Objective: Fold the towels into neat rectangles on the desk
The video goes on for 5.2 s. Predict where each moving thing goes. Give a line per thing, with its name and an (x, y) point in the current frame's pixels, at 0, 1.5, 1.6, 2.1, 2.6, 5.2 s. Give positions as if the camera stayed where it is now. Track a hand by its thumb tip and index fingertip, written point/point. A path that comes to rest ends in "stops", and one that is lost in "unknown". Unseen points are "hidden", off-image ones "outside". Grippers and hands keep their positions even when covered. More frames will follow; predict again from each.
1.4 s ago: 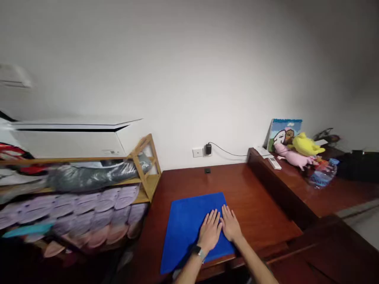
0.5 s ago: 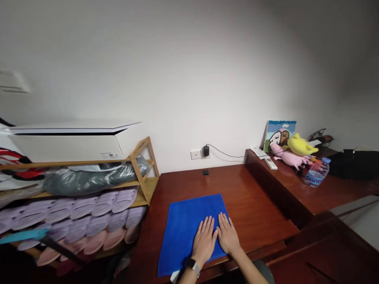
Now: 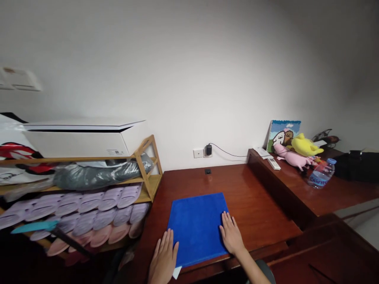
left hand: (174, 247)/(174, 231) (217, 206)/(215, 198) (207, 206)/(205, 198) (183, 208)/(181, 199) (196, 208)/(196, 200) unknown
right hand: (219, 226)/(221, 214) (215, 203)/(215, 196) (215, 203)/(216, 195) (215, 204)/(216, 196) (215, 204)/(217, 196) (210, 231)/(210, 218)

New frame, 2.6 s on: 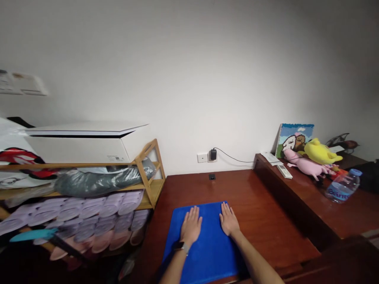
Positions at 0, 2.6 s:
right hand: (220, 214)/(222, 204) (214, 245)/(215, 229)

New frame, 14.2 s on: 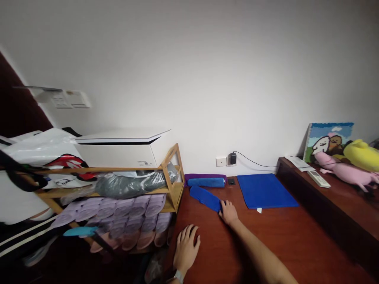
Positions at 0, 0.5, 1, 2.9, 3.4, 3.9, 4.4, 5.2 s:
blue towel with white tag: (206, 198) (212, 231) (214, 233) (252, 260) (250, 239) (251, 266) (250, 267) (245, 256)
left hand: (196, 236)/(198, 227) (202, 244)/(205, 244) (211, 255)/(214, 251) (164, 208)/(166, 200) (163, 249)/(167, 250) (175, 279)/(173, 274) (179, 235)/(181, 235) (186, 214)/(188, 211)
right hand: (222, 210)/(220, 201) (231, 258)/(229, 245) (219, 269)/(216, 249) (334, 201)/(339, 207) (331, 239)/(335, 246) (340, 275)/(340, 279) (304, 240)/(300, 233) (288, 226)/(286, 218)

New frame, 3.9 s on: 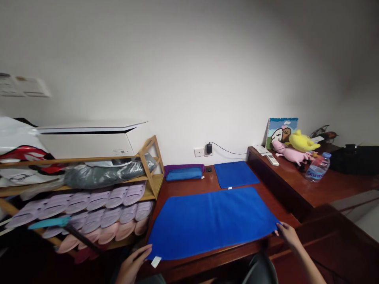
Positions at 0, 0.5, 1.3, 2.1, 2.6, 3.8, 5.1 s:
left hand: (152, 247)/(151, 246) (157, 216)/(159, 217) (164, 201)/(166, 198) (180, 211)/(179, 202) (179, 211)/(177, 202) (170, 214)/(167, 205) (170, 213)/(168, 203)
right hand: (276, 222)/(276, 225) (258, 205)/(257, 202) (249, 199)/(250, 195) (198, 202)/(198, 193) (247, 195)/(248, 189) (216, 200)/(217, 193) (218, 200)/(219, 192)

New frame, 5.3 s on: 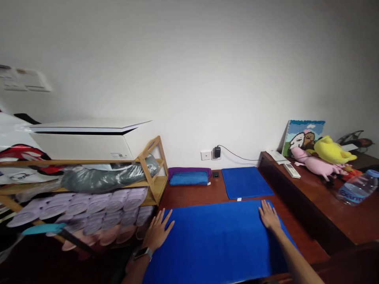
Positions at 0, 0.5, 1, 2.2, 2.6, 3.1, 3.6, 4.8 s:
left hand: (172, 222)/(170, 210) (172, 220)/(171, 209) (179, 251)/(180, 234) (177, 222)/(177, 211) (176, 222)/(175, 211) (174, 220)/(173, 210) stops
right hand: (259, 209)/(261, 201) (260, 205)/(263, 199) (182, 246)/(187, 229) (200, 221)/(201, 209) (256, 207)/(258, 199) (261, 206)/(263, 199) (188, 224)/(189, 212) (214, 209)/(215, 199)

